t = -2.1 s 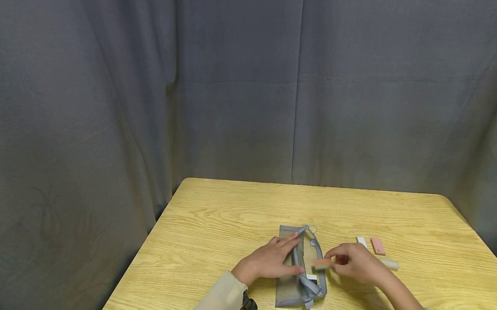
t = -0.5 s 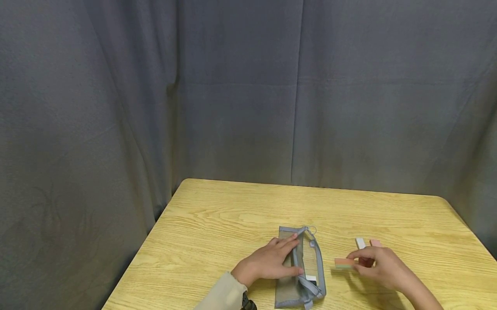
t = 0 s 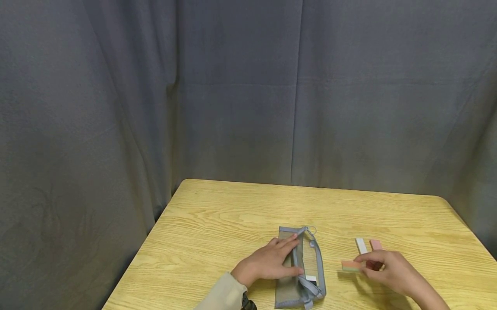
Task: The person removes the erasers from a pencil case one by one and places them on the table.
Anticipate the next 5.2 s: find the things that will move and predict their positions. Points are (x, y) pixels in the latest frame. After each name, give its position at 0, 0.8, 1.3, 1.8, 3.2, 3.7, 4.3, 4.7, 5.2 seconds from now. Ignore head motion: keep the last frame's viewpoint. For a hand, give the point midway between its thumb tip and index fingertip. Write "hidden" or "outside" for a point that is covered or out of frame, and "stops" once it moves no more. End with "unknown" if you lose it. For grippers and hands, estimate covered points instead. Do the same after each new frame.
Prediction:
orange and green eraser: (353, 266) (360, 271) (365, 276) (368, 280) stops
right hand: (351, 260) (360, 265) (365, 269) (368, 273) (358, 265) (346, 258) (334, 257) (326, 259) (317, 263)

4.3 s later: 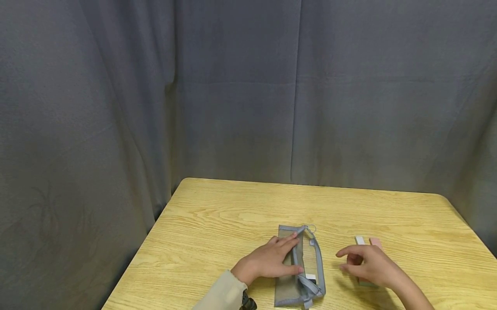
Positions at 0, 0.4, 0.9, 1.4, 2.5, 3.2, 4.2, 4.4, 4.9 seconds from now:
right hand: (334, 255) (325, 257) (316, 262) (312, 266) (309, 271) (310, 272) (309, 273) stops

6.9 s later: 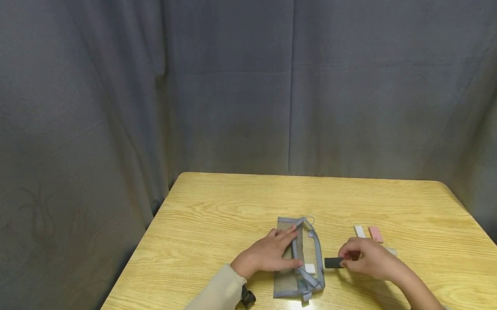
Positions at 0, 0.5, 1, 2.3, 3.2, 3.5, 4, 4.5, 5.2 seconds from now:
black eraser: (335, 263) (346, 257) (360, 253) (389, 262) (391, 269) stops
right hand: (335, 257) (347, 252) (360, 248) (389, 256) (390, 261) (391, 265) (389, 262) (386, 258) (374, 248)

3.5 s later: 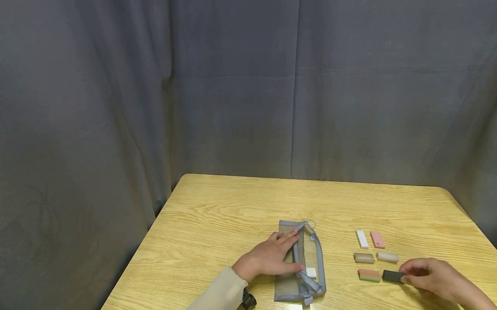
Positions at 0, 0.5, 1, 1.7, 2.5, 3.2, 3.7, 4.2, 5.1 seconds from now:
right hand: (393, 270) (391, 267) (388, 263) (375, 252) (344, 250) (327, 252) (319, 254) (313, 257) (308, 261)

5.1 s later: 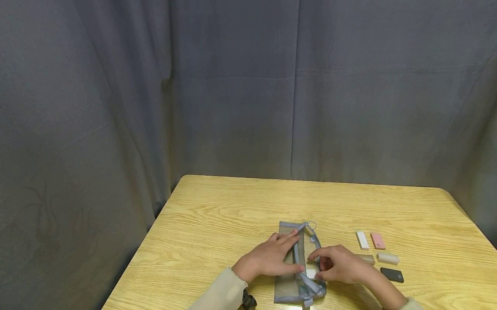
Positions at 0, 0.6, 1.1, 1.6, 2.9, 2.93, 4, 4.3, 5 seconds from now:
large white eraser: (311, 274) (311, 274) (312, 271) (312, 270) (327, 258) (328, 257) (354, 238) (361, 237) (377, 236)
right hand: (308, 262) (308, 266) (309, 266) (311, 264) (330, 251) (331, 250) (356, 236) (363, 234) (378, 234)

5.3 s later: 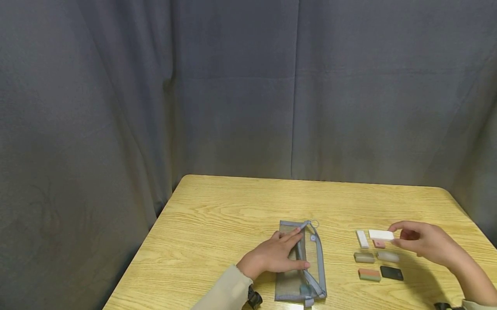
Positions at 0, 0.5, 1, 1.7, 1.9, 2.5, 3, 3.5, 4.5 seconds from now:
large white eraser: (381, 235) (390, 236) (396, 238) (402, 239) stops
right hand: (382, 233) (391, 234) (397, 236) (402, 236) (403, 236) (405, 236) (404, 237) (404, 236) (394, 226)

